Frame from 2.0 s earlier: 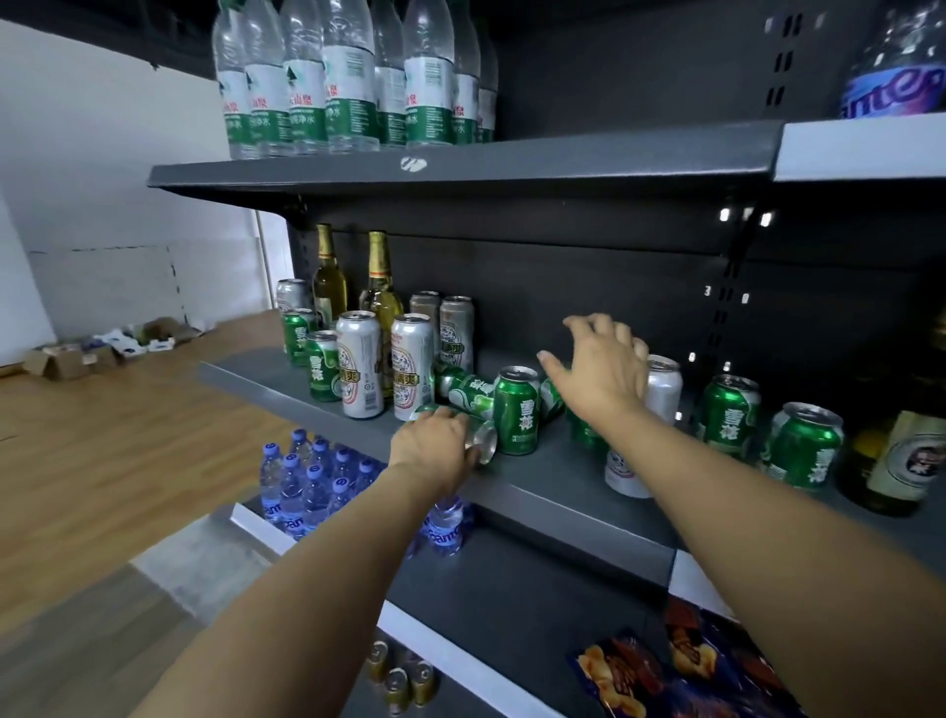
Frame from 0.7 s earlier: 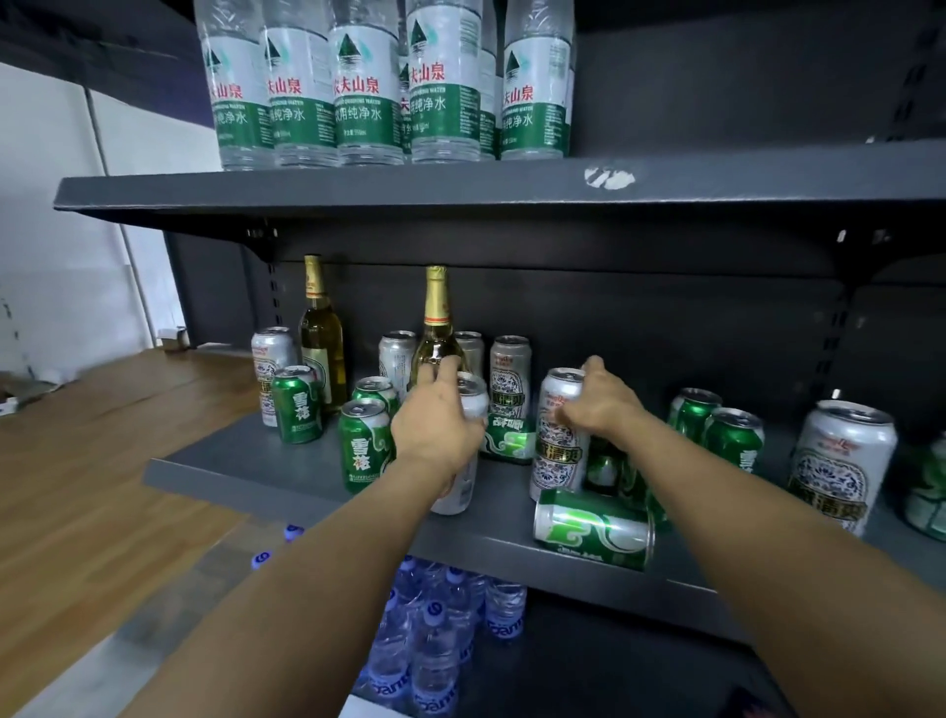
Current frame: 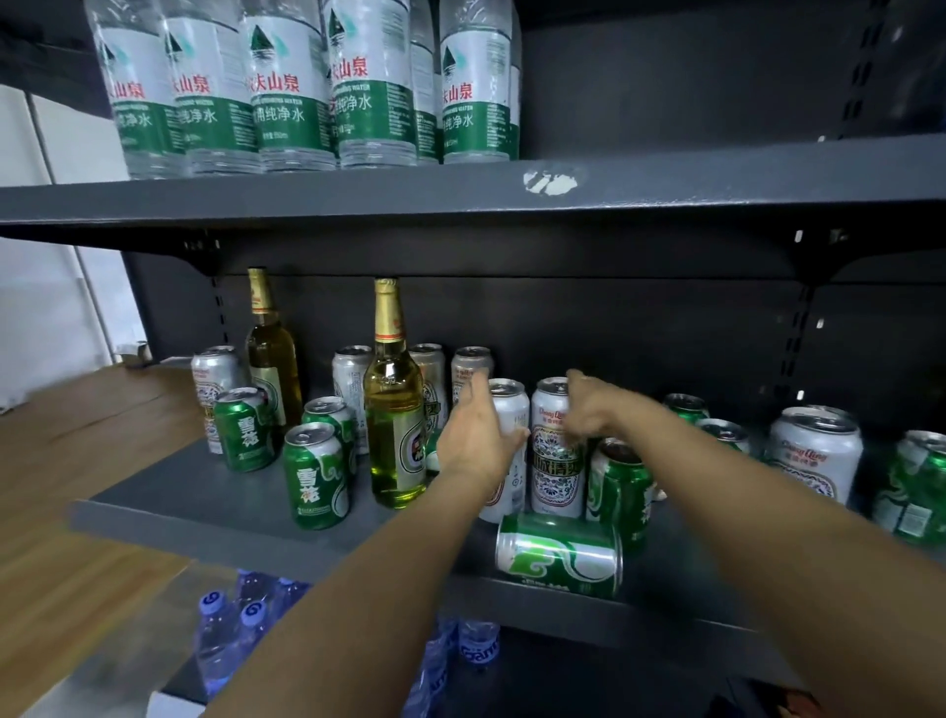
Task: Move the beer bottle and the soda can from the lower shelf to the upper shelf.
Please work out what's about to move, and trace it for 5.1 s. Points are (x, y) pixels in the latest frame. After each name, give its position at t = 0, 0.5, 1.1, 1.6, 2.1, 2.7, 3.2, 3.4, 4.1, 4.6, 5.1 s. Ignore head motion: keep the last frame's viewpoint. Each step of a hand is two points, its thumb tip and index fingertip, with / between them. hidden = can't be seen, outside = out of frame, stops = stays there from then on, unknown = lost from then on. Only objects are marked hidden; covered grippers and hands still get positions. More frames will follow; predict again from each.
golden beer bottle with foil neck: (393, 397) (391, 380) (408, 381) (733, 517) hidden hidden outside outside outside outside outside
left hand: (528, 428)/(489, 370) (405, 438)/(362, 393) (425, 471)/(359, 411) (764, 677)/(659, 564) unknown
right hand: (560, 439)/(573, 377) (363, 378)/(417, 349) (355, 413)/(424, 375) (646, 565)/(809, 493) unknown

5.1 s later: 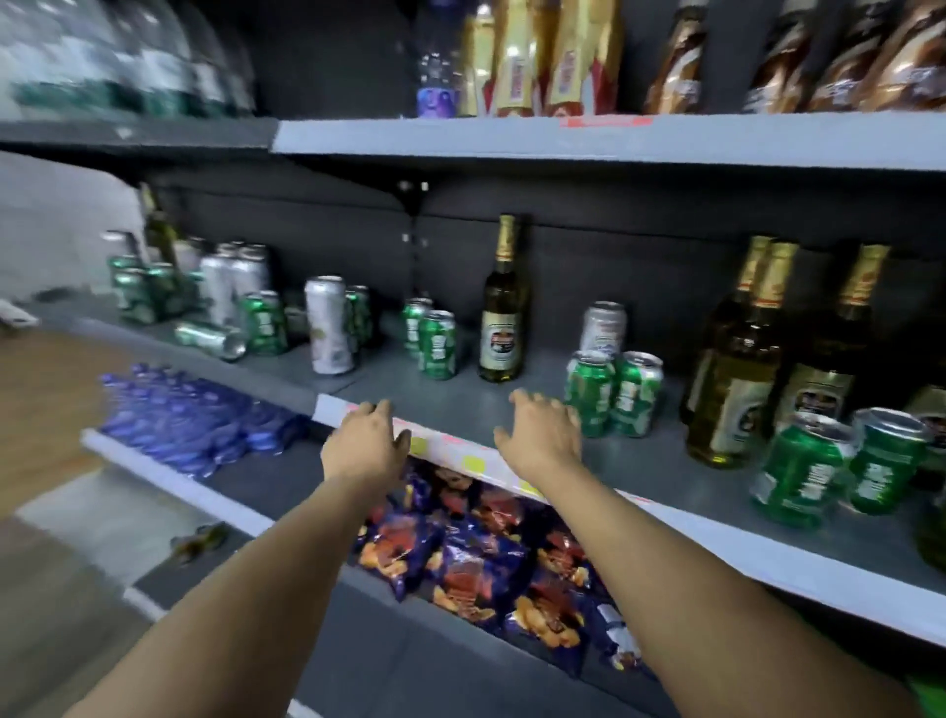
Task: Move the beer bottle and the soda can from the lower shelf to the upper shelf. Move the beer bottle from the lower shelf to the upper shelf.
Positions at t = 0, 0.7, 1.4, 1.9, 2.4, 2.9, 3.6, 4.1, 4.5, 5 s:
golden beer bottle with foil neck: (157, 234) (157, 234) (157, 234) (157, 234) (157, 234) (157, 234) (159, 231) (133, 219) (112, 225) (46, 201)
left hand: (407, 426)/(392, 410) outside (34, 338)/(36, 333) (28, 299)/(34, 295) (71, 270)/(78, 266) (117, 239)/(110, 224) (126, 251)/(126, 239) (108, 230)/(104, 213) (116, 252)/(120, 222) (71, 244)/(78, 227)
right hand: (496, 424)/(513, 399) (110, 433)/(143, 398) (105, 341)/(127, 326) (100, 260)/(114, 256) (117, 231)/(141, 227) (144, 236)/(174, 219) (148, 241)/(177, 233) (131, 219)/(154, 211) (113, 230)/(130, 222) (28, 208)/(52, 190)

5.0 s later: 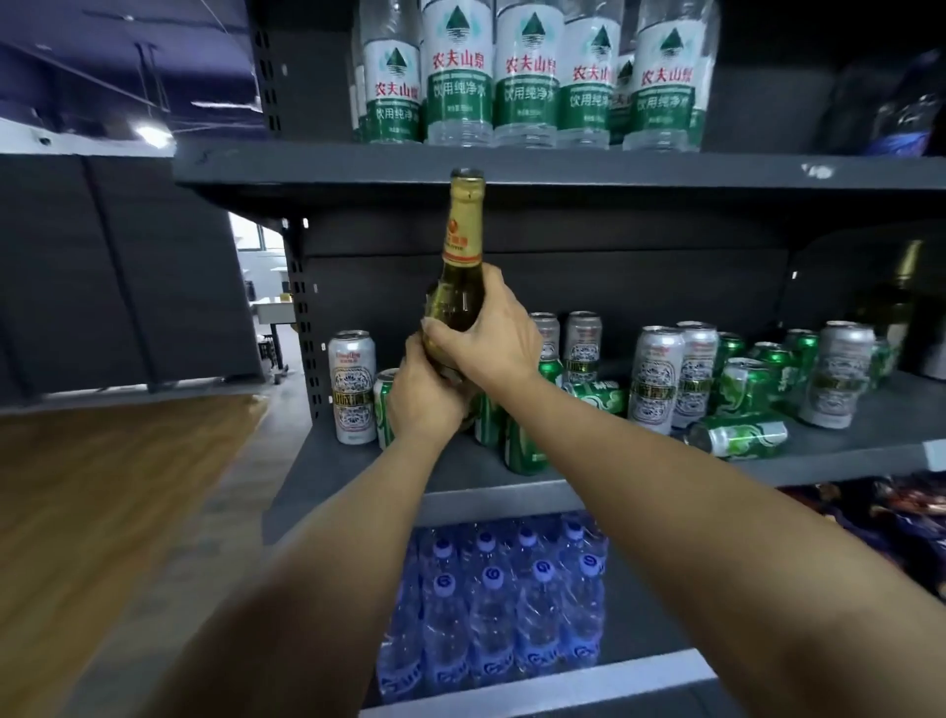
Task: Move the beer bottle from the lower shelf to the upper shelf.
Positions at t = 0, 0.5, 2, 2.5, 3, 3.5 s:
golden beer bottle with foil neck: (457, 296) (689, 366) outside outside outside outside
left hand: (472, 369)/(430, 337) (699, 439)/(645, 403) outside outside outside outside
right hand: (422, 316)/(467, 273) (651, 385)/(707, 316) outside outside outside outside

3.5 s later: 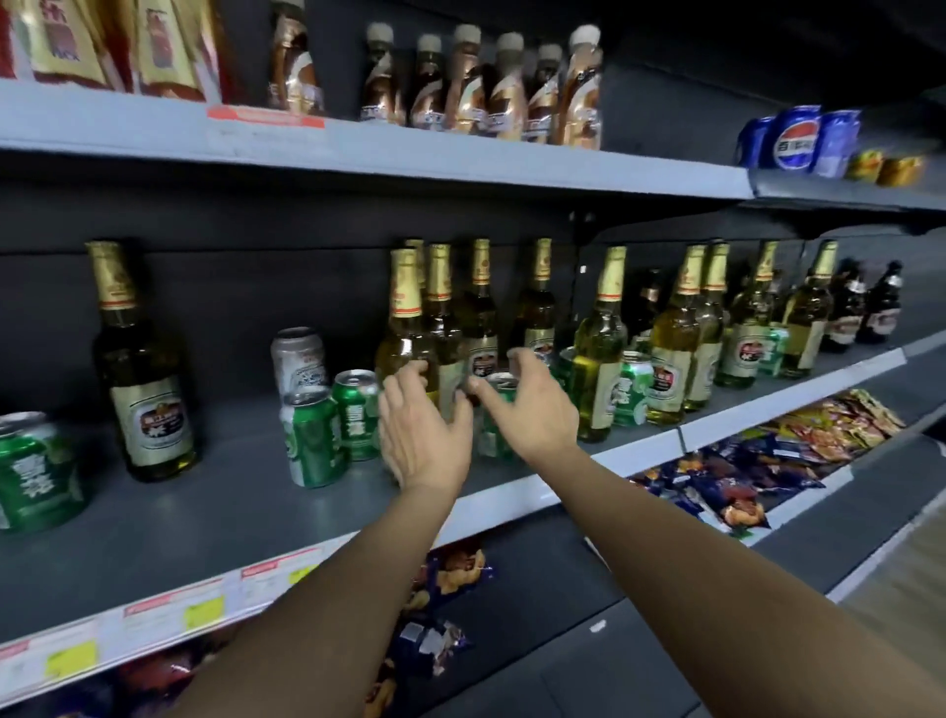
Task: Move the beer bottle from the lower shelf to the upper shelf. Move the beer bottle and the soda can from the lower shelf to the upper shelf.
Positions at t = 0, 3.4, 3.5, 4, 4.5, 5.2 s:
dark beer bottle with red cap: hidden (877, 301) (877, 301) (844, 309) (790, 302) (812, 291)
left hand: (459, 390)/(423, 368) (817, 316)/(786, 304) (813, 317)/(784, 306) (813, 337)/(779, 326) stops
right hand: (472, 374)/(506, 355) (819, 327)/(813, 303) (849, 319)/(849, 303) (831, 324)/(842, 308) (786, 320)/(787, 302) (852, 297)/(860, 293)

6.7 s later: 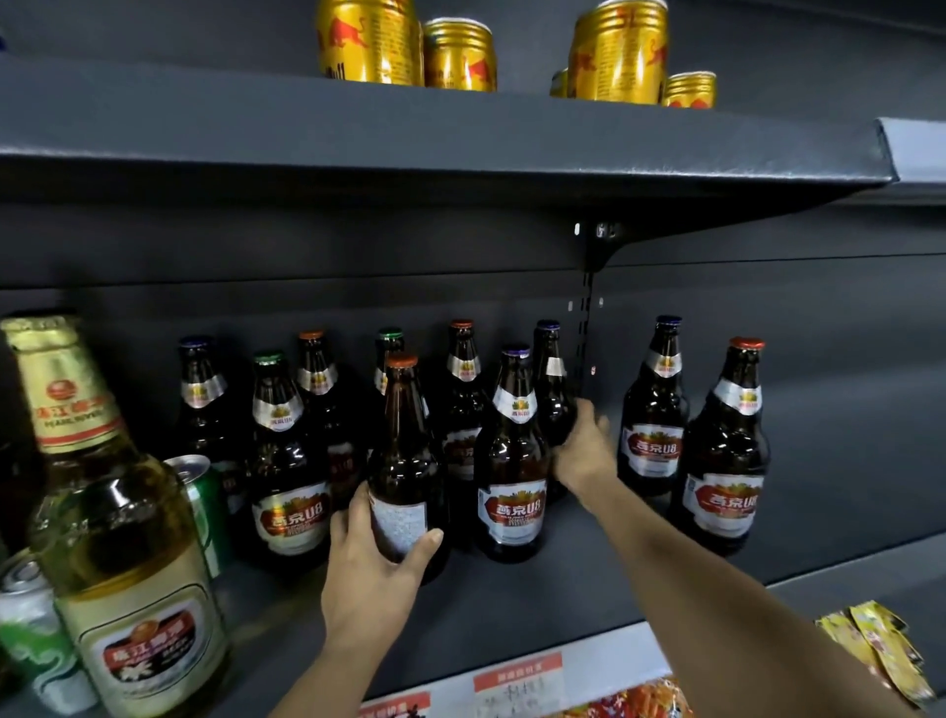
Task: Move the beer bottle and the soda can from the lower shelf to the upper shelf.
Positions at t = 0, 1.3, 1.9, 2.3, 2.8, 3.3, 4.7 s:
dark beer bottle with orange cap: (404, 469) (404, 468) (413, 468) (484, 465) (497, 449) stops
dark beer bottle with blue cap: (513, 456) (517, 453) (567, 430) stops
dark beer bottle with blue cap: (550, 407) (537, 386) stops
left hand: (435, 530)/(368, 477) (434, 528)/(369, 477) (449, 527)/(392, 481) (474, 527)/(447, 476) (489, 513)/(464, 462) (415, 507)/(394, 453) (336, 479)/(233, 457)
right hand: (544, 447)/(572, 400) (485, 490)/(538, 438) (542, 449)/(573, 414) (455, 468)/(488, 419) (482, 500)/(534, 421) (485, 491)/(533, 422) (493, 502)/(503, 466)

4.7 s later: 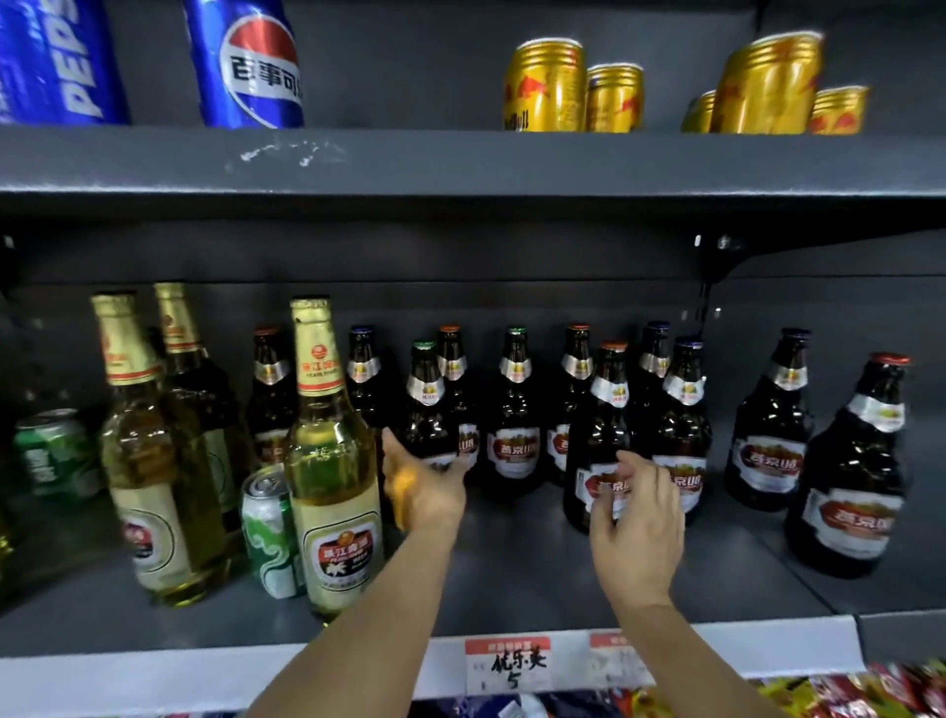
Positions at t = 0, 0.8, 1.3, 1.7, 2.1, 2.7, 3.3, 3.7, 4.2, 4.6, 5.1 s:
dark beer bottle with green cap: (426, 432) (524, 446) (519, 447) (519, 447) (519, 447) hidden hidden hidden hidden hidden hidden
golden beer bottle with foil neck: (331, 466) (331, 466) (334, 462) (366, 457) (297, 446) outside outside outside outside outside outside
green and white soda can: (275, 533) (275, 533) (269, 514) (290, 517) (136, 514) hidden hidden outside outside outside outside
left hand: (463, 453)/(383, 426) (530, 490)/(482, 443) (271, 497)/(239, 456) (310, 532)/(272, 459) (187, 515)/(107, 439) unknown
right hand: (606, 488)/(617, 457) (587, 478)/(590, 446) (287, 524)/(374, 429) (319, 513)/(401, 466) (222, 538)/(340, 450) outside outside outside outside outside outside

